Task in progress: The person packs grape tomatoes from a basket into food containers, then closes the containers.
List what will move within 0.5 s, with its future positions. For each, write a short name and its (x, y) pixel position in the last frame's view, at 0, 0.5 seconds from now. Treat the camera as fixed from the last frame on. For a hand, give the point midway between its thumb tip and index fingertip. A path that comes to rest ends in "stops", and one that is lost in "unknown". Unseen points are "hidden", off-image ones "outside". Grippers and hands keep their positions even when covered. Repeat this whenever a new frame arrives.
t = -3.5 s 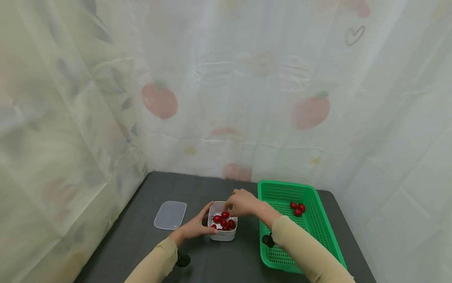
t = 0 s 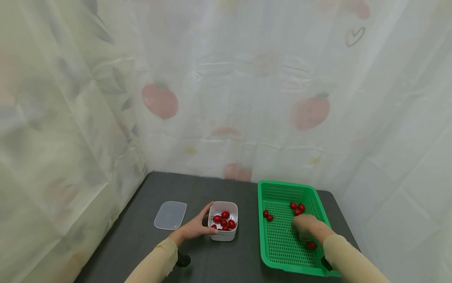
red grape tomato: (302, 236) (289, 218)
right hand: (297, 238) (283, 220)

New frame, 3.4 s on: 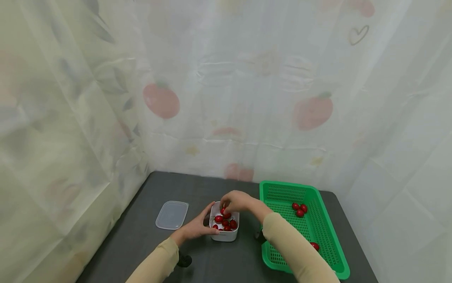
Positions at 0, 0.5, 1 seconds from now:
red grape tomato: (223, 211) (220, 216) (220, 224)

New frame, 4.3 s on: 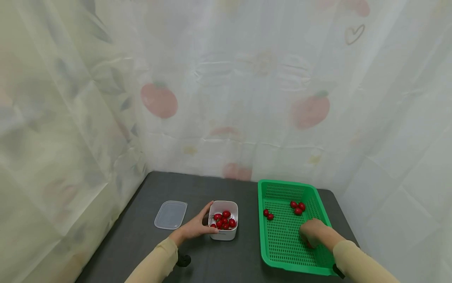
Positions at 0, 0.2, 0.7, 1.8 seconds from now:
red grape tomato: (311, 244) (310, 244) (305, 239) (275, 207)
right hand: (308, 240) (307, 241) (303, 241) (271, 209)

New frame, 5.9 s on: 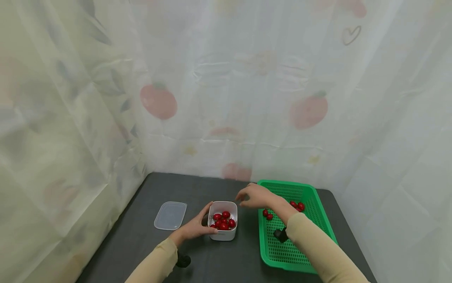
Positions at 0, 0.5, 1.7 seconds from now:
right hand: (234, 204) (253, 202) (265, 218)

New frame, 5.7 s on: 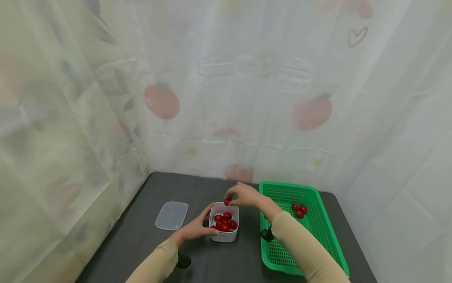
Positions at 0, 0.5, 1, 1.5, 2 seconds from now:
red grape tomato: (227, 202) (223, 206) (218, 210) (215, 218) (215, 219)
right hand: (222, 205) (217, 207) (214, 213) (210, 215) (218, 209)

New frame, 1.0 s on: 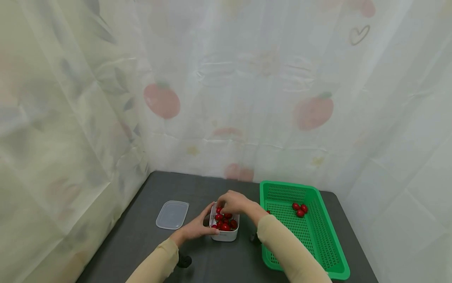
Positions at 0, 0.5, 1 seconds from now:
red grape tomato: (219, 210) (216, 217) (215, 218)

